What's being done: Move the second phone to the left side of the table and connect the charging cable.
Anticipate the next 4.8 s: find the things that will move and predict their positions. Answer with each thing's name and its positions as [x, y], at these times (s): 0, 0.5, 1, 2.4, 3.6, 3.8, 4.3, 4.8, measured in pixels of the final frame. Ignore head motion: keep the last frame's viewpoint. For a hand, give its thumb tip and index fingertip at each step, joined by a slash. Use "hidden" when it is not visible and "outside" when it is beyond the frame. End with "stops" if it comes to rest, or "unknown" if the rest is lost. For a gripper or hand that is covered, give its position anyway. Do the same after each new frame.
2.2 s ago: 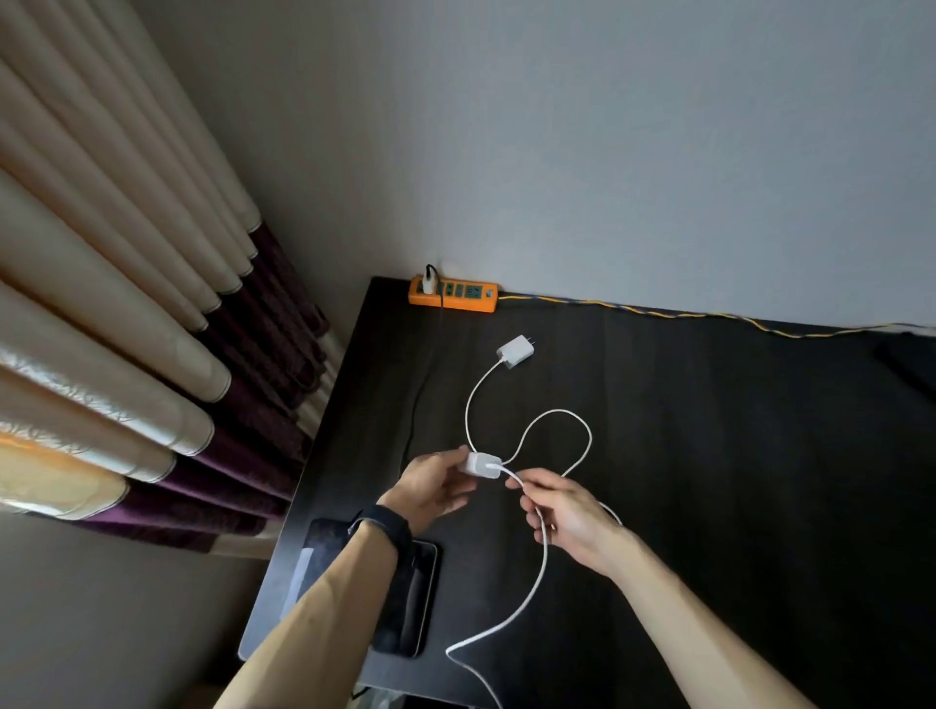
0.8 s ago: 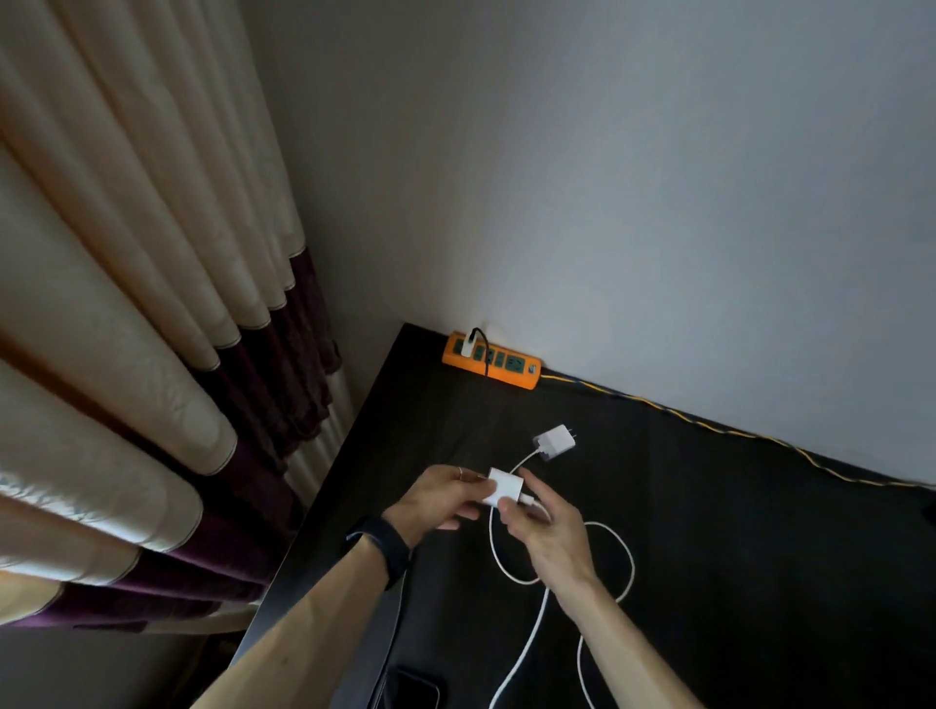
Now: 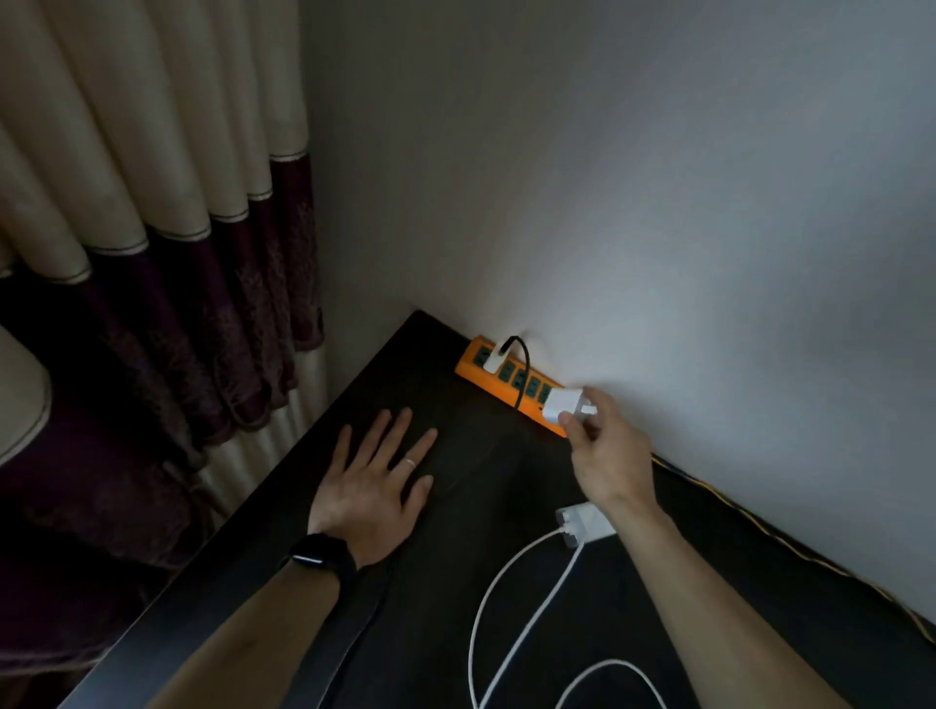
white charger plug: [563, 406] [530, 367] [514, 377] [528, 374] stops
long white charging cable: [538, 614] [526, 549] [500, 563] outside outside hidden hidden hidden
left hand: [427, 473]/[429, 425] [428, 468]/[429, 417] [427, 469]/[428, 416] outside/[339, 651] unknown
right hand: [565, 416]/[580, 389] [535, 370]/[543, 368] [519, 386]/[531, 367] outside unknown

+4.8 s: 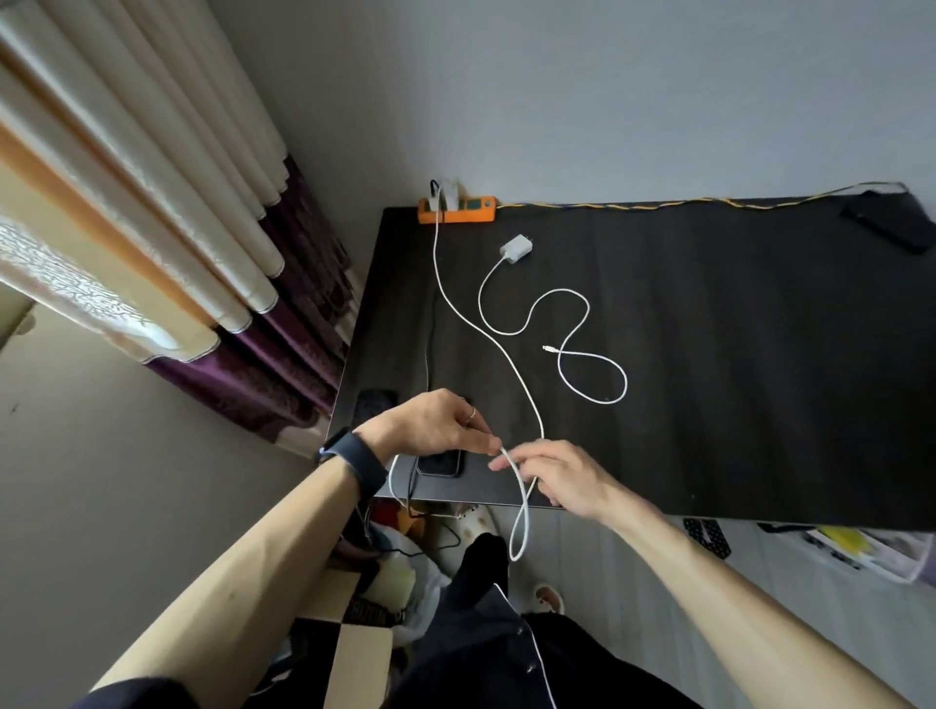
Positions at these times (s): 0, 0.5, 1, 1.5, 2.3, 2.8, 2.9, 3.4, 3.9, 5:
long white charging cable: [532, 468] [545, 429] [502, 468] [483, 462] [496, 445] [489, 444] [492, 443] [449, 454] [462, 451] [504, 414]
black phone with silver edge: [442, 456] [442, 456] [442, 456] [442, 456] [442, 456] [442, 456] [442, 456] [442, 456] [442, 456] [447, 415]
left hand: [503, 446]/[491, 445] [385, 443]/[391, 455] [457, 420]/[451, 438] [426, 436]/[419, 449] [432, 435]/[437, 447] [424, 418]/[405, 425] [417, 429]/[409, 446] [430, 587]/[443, 615] [415, 493]/[400, 492] [469, 430]/[453, 430]
right hand: [524, 462]/[497, 473] [589, 442]/[590, 473] [480, 429]/[485, 450] [509, 475]/[507, 428] [555, 461]/[559, 466] [544, 474]/[563, 497] [550, 465]/[572, 497] [515, 435]/[502, 445] [502, 470]/[507, 491] [545, 455]/[533, 463]

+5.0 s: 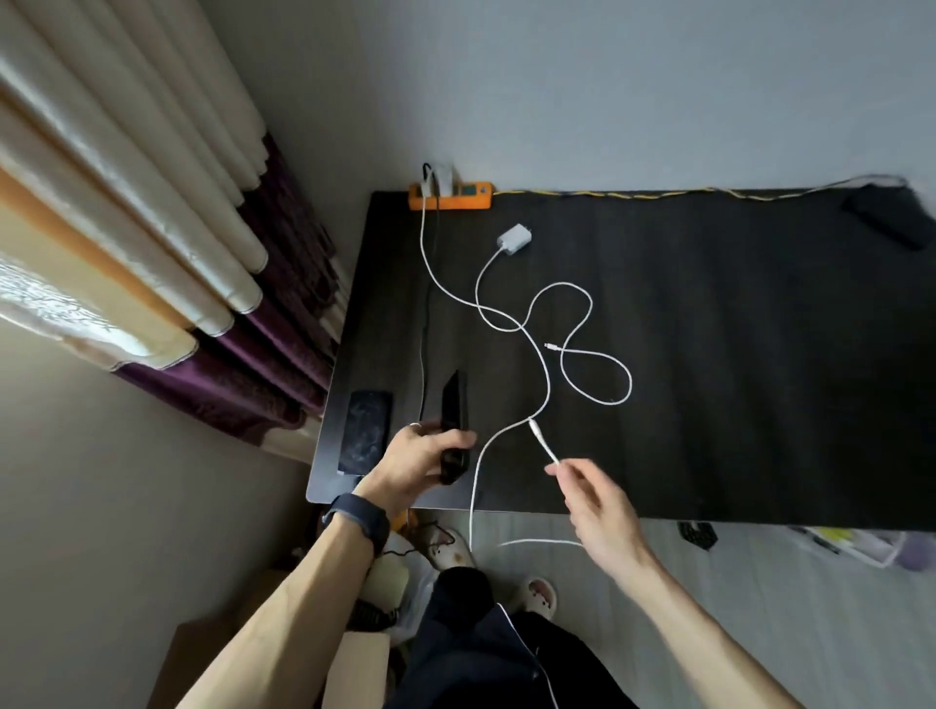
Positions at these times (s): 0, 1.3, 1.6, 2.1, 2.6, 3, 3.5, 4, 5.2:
long white charging cable: [515, 424] [554, 408] [535, 427] [533, 432] [547, 426] [481, 537] [474, 539] [533, 410] [528, 402]
black phone with silver edge: [453, 425] [509, 424] [489, 371] [525, 378] [540, 384] [564, 385] [546, 368] [490, 426] [442, 415]
left hand: [479, 443]/[462, 444] [490, 428]/[495, 395] [473, 379]/[484, 360] [511, 382]/[500, 374] [526, 383]/[513, 376] [541, 389]/[547, 388] [535, 389]/[518, 352] [481, 446]/[480, 408] [473, 451]/[437, 414]
right hand: [560, 469]/[548, 478] [595, 401]/[572, 412] [599, 419]/[588, 426] [591, 437]/[590, 436] [601, 431]/[596, 461] [596, 429]/[590, 459] [584, 433]/[580, 462] [510, 501]/[517, 521] [505, 518]/[502, 476]

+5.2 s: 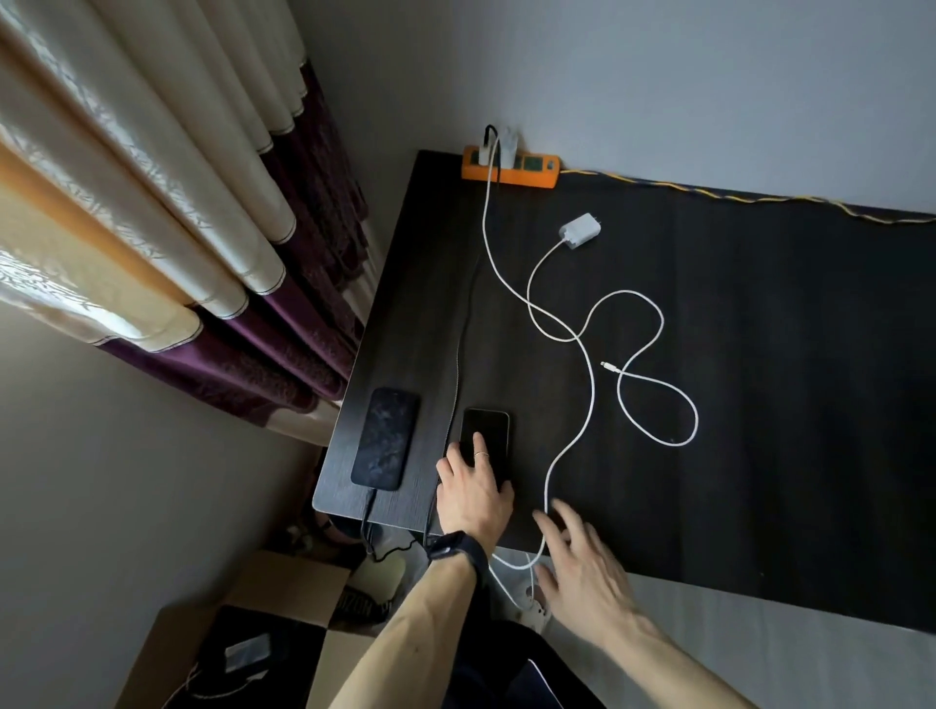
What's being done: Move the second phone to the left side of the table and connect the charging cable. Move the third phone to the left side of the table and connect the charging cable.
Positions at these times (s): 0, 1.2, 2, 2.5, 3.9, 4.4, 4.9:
long white charging cable: [579, 436] [512, 416] [498, 374] stops
black phone with silver edge: [484, 446] [456, 449] [452, 434] [440, 443] stops
left hand: [509, 482]/[471, 432] [472, 481]/[436, 435] [478, 468]/[451, 428] [931, 514]/[929, 456] outside outside outside
right hand: [537, 567]/[538, 515] [474, 510]/[498, 499] [552, 538]/[563, 522] outside outside outside outside

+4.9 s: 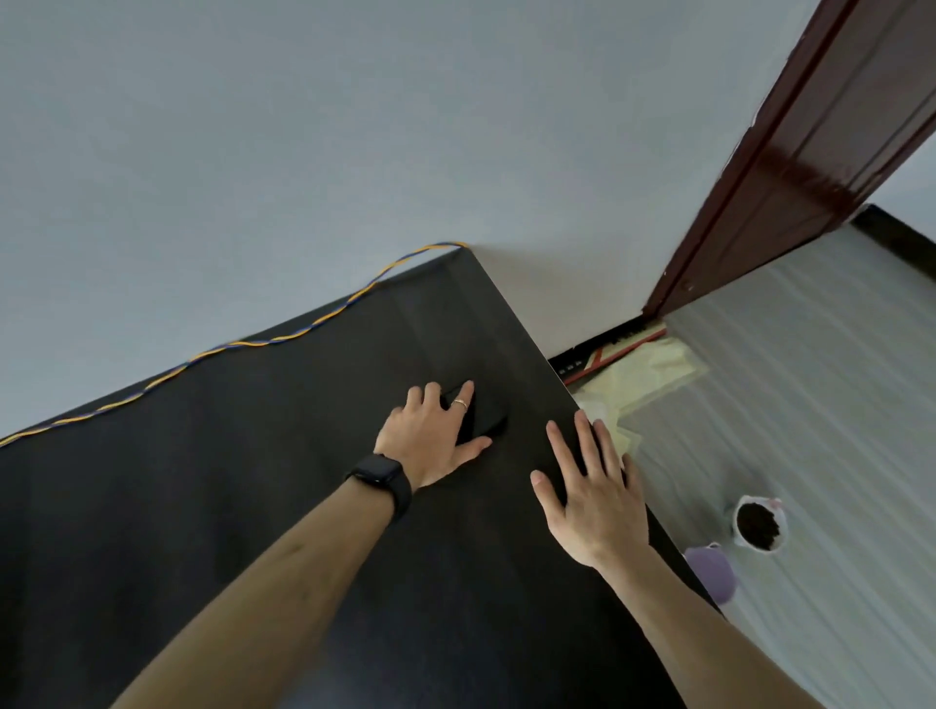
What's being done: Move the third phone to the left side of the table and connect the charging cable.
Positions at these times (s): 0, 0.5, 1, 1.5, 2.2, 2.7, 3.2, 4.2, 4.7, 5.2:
black phone in dark case: [468, 414] [420, 672] outside outside outside outside outside hidden hidden hidden
left hand: [486, 434]/[465, 376] [374, 607]/[345, 577] outside outside outside outside outside outside outside outside
right hand: [537, 470]/[555, 420] outside outside outside outside outside outside outside outside outside

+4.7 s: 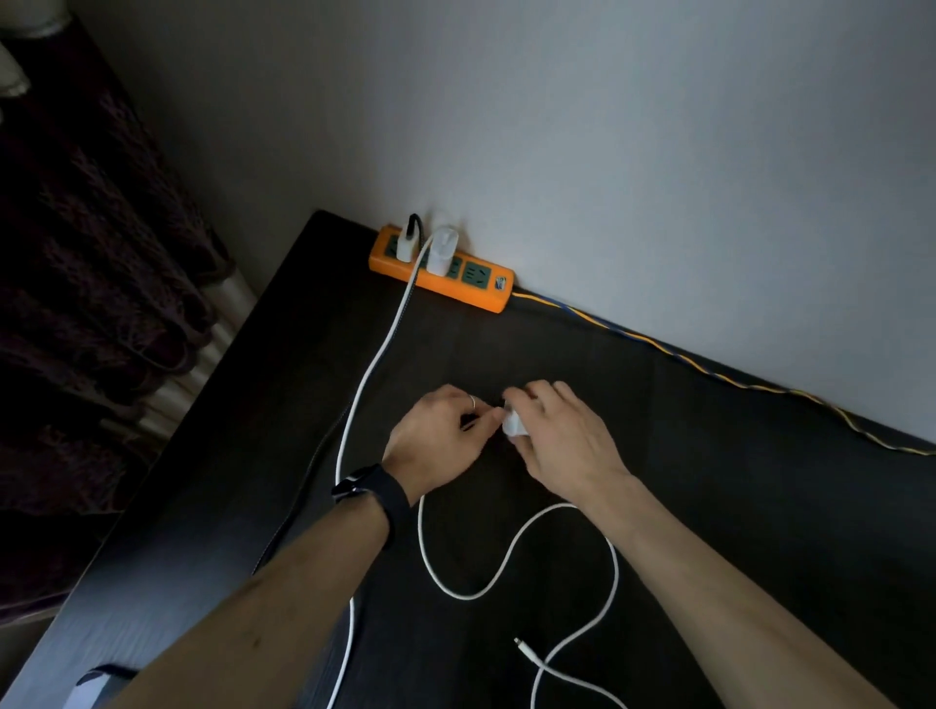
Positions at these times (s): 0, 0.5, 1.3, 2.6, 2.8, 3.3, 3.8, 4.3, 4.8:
white charger plug: [513, 422] [512, 278] [474, 264] [479, 272] stops
short white charging cable: [553, 507] [525, 461] [519, 441] [591, 502] [604, 517] outside outside outside hidden
left hand: [497, 409]/[493, 414] [455, 413]/[437, 358] [455, 412]/[435, 357] outside outside outside outside outside outside
right hand: [511, 434]/[503, 382] [505, 299]/[517, 257] [473, 274]/[482, 248] outside/[564, 675] [535, 690]/[543, 663] outside outside unknown

